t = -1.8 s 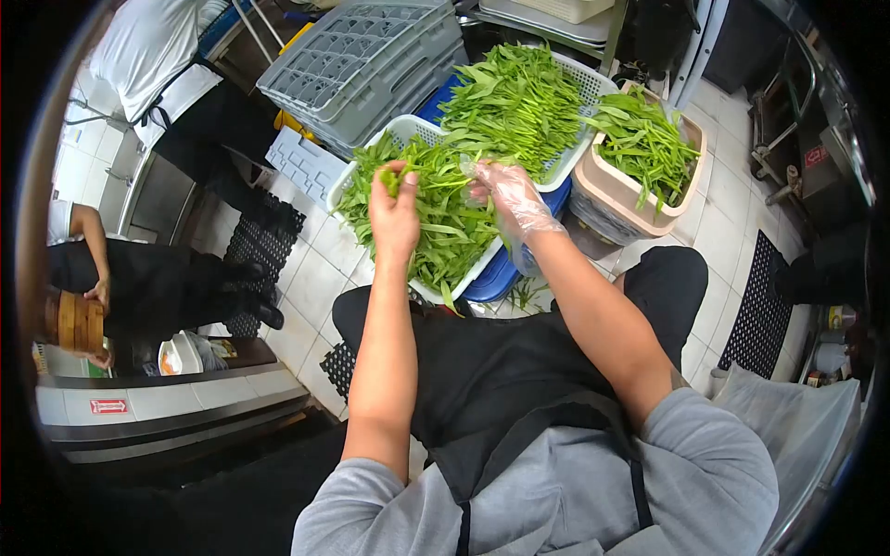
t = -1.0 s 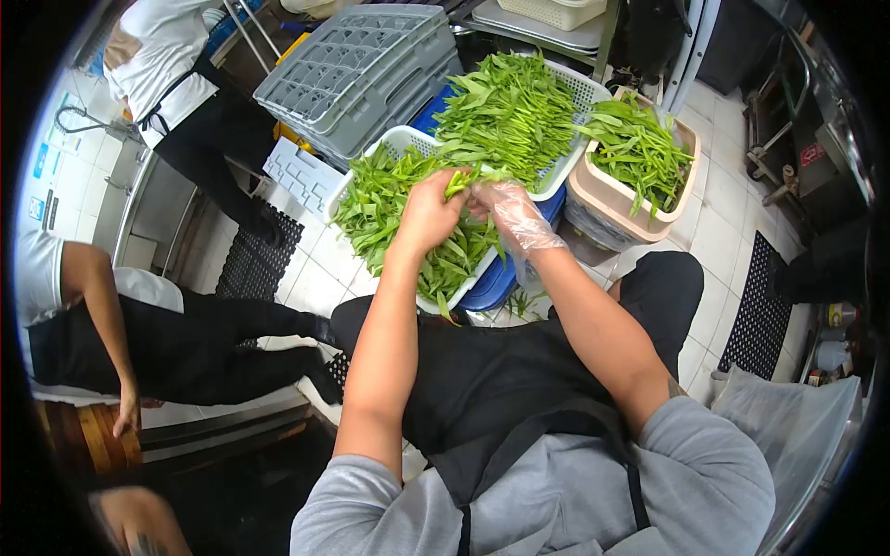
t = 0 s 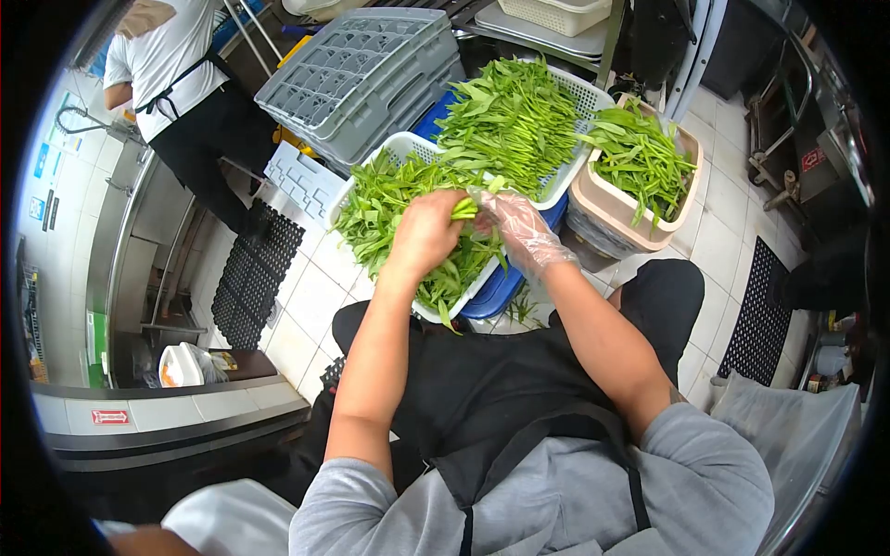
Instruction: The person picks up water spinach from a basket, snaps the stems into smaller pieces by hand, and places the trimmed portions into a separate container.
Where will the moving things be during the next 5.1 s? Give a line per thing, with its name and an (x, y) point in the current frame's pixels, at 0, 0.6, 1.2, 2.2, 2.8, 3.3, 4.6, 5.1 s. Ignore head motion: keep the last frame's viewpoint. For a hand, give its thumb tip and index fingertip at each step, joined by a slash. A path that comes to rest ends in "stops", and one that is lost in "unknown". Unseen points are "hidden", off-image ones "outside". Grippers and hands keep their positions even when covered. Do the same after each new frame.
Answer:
bunch of water spinach: (439, 228) (331, 251) (371, 231) (368, 251) (363, 239) (335, 266) (383, 219) (385, 216)
left hand: (458, 220)/(464, 196) (304, 215)/(310, 205) (386, 210)/(385, 191) (353, 212)/(358, 206) (355, 208)/(357, 199) (305, 241)/(317, 237) (398, 196)/(393, 187) (401, 198)/(392, 190)
right hand: (484, 193)/(474, 211) (493, 208)/(505, 210) (437, 201)/(441, 197) (416, 259)/(398, 250) (447, 173)/(448, 182) (407, 185)/(413, 186) (437, 175)/(436, 167) (436, 174)/(423, 167)

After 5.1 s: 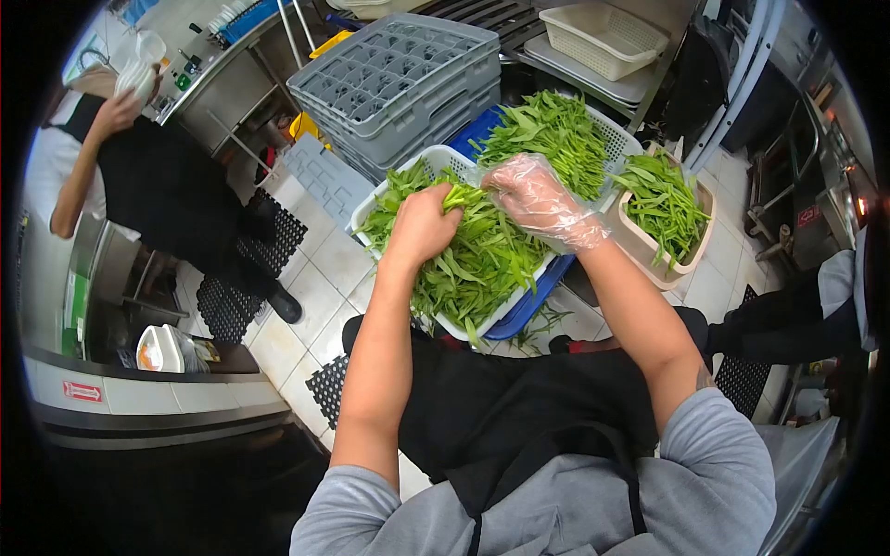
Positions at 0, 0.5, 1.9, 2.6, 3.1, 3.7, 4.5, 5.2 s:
bunch of water spinach: (438, 227) (444, 223) (475, 234) (365, 283) (322, 251) (310, 243) (313, 268) (435, 278)
leafy water spinach sprig: hidden hidden hidden hidden hidden (409, 192) (409, 176) (451, 217)
left hand: (459, 210)/(449, 201) (465, 210)/(459, 201) (479, 233)/(477, 217) (332, 250)/(333, 251) (288, 214)/(300, 220) (270, 222)/(282, 221) (267, 238)/(279, 239) (453, 249)/(450, 231)
right hand: (501, 193)/(490, 184) (499, 209)/(486, 195) (532, 225)/(533, 218) (658, 204)/(661, 186) (442, 179)/(434, 177) (440, 193)/(436, 188) (470, 173)/(468, 163) (505, 245)/(506, 241)

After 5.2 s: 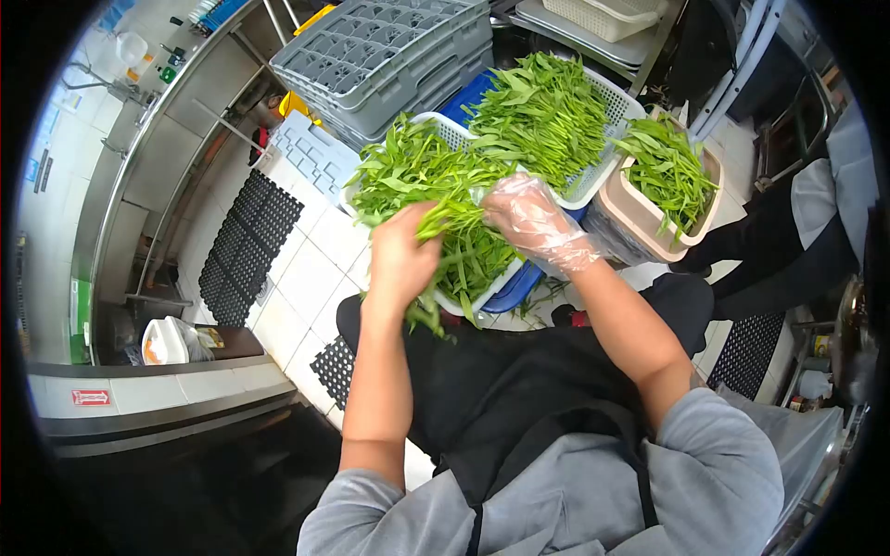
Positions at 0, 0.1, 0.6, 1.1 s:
bunch of water spinach: (421, 254) (447, 238) stops
left hand: (439, 223)/(436, 204) (463, 210)/(460, 192) (459, 215)/(457, 202) (448, 212)/(445, 203)
right hand: (496, 216)/(498, 212) (489, 209)/(493, 207) (476, 202)/(474, 196) (479, 210)/(481, 209)

